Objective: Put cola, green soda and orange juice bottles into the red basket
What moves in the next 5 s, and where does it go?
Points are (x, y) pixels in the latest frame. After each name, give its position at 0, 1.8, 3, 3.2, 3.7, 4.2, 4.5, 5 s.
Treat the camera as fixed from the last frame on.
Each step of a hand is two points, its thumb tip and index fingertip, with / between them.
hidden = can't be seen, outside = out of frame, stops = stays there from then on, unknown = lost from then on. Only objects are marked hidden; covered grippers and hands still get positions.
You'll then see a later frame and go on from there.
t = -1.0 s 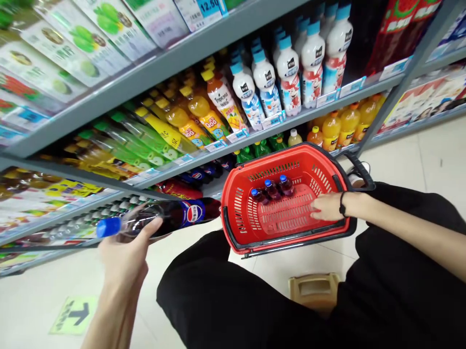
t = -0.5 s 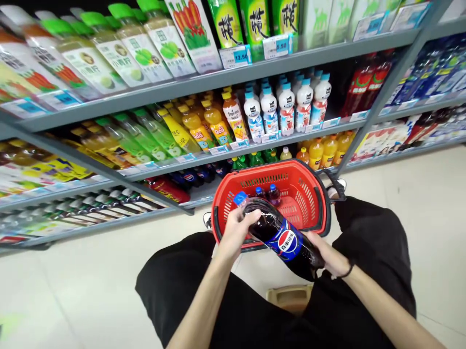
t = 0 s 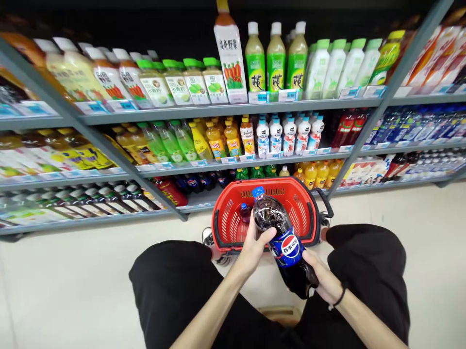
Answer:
large Pepsi cola bottle with blue cap: (284, 242) (264, 199) (261, 199) (261, 196) (251, 192) (248, 195) (249, 195) (252, 185)
left hand: (275, 226)/(265, 202) (269, 197)/(264, 178) (261, 186)/(258, 177) (252, 175)/(250, 176) (239, 172)/(239, 176) (230, 166)/(240, 172) (232, 167)/(241, 173) (234, 171)/(242, 172)

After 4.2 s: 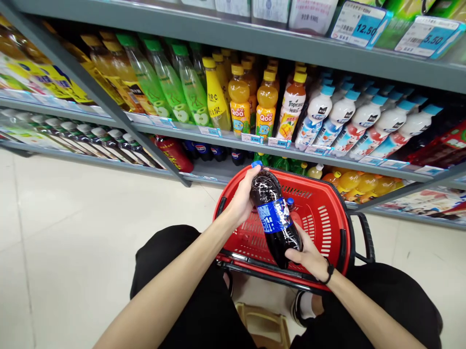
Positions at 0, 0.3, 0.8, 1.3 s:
large Pepsi cola bottle with blue cap: (275, 216) (274, 211) (285, 202) (280, 210)
left hand: (260, 163)/(270, 173) (262, 166)/(270, 173) (263, 173)/(274, 174) (271, 180)/(274, 172)
right hand: (284, 251)/(280, 219) (277, 248)/(291, 211) (303, 221)/(319, 199) (281, 246)/(295, 215)

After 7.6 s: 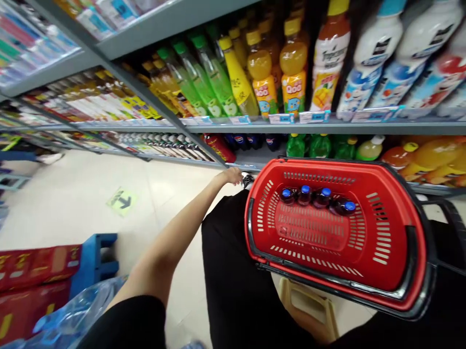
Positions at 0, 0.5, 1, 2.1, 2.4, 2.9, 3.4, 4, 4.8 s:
green Sprite bottle with yellow cap: (296, 146) (296, 146) (296, 145) (269, 160) (250, 159) (227, 153) (330, 200) (327, 219) (325, 223)
left hand: (248, 178)/(245, 178) (283, 152)/(285, 146) (300, 155)/(294, 149) (263, 150)/(260, 158) (246, 149)/(241, 154) (216, 140)/(211, 138) (317, 153)/(312, 176) (334, 213)/(326, 192) (333, 209)/(321, 195)

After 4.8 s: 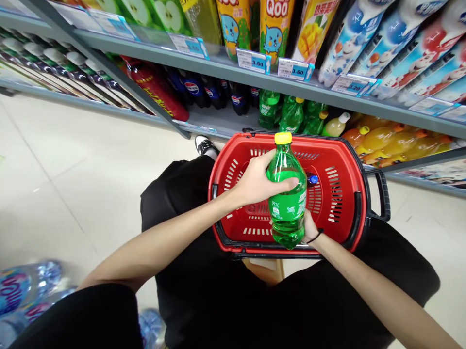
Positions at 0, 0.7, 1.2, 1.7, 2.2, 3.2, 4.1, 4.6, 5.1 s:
green Sprite bottle with yellow cap: (287, 196) (282, 180) (281, 174) (276, 174) (276, 171) (275, 184) (278, 191) (268, 178) (273, 175)
left hand: (300, 182)/(289, 167) (269, 133)/(263, 147) (251, 115)/(260, 133) (246, 108)/(267, 131) (255, 117)/(266, 135) (260, 125)/(260, 133) (268, 135)/(271, 140) (251, 117)/(265, 116) (256, 128)/(267, 129)
right hand: (294, 198)/(279, 205) (311, 187)/(280, 200) (328, 201)/(285, 202) (287, 222)/(308, 180) (299, 204)/(318, 183) (308, 202)/(275, 217) (290, 227)/(274, 238) (303, 204)/(285, 202) (292, 215)/(304, 188)

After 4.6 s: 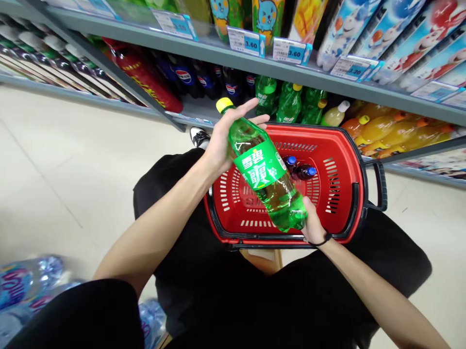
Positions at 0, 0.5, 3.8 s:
green Sprite bottle with yellow cap: (264, 169) (269, 165) (251, 184)
left hand: (245, 103)/(261, 102) (251, 116)/(263, 117) (253, 181)/(237, 175)
right hand: (300, 195)/(282, 193) (289, 206)/(302, 180) (296, 207)/(295, 210)

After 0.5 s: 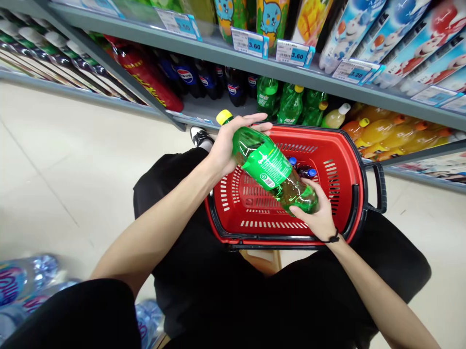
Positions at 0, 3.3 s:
green Sprite bottle with yellow cap: (270, 166) (251, 184)
left hand: (253, 116)/(264, 118) (253, 181)/(236, 175)
right hand: (289, 207)/(302, 180) (295, 207)/(295, 210)

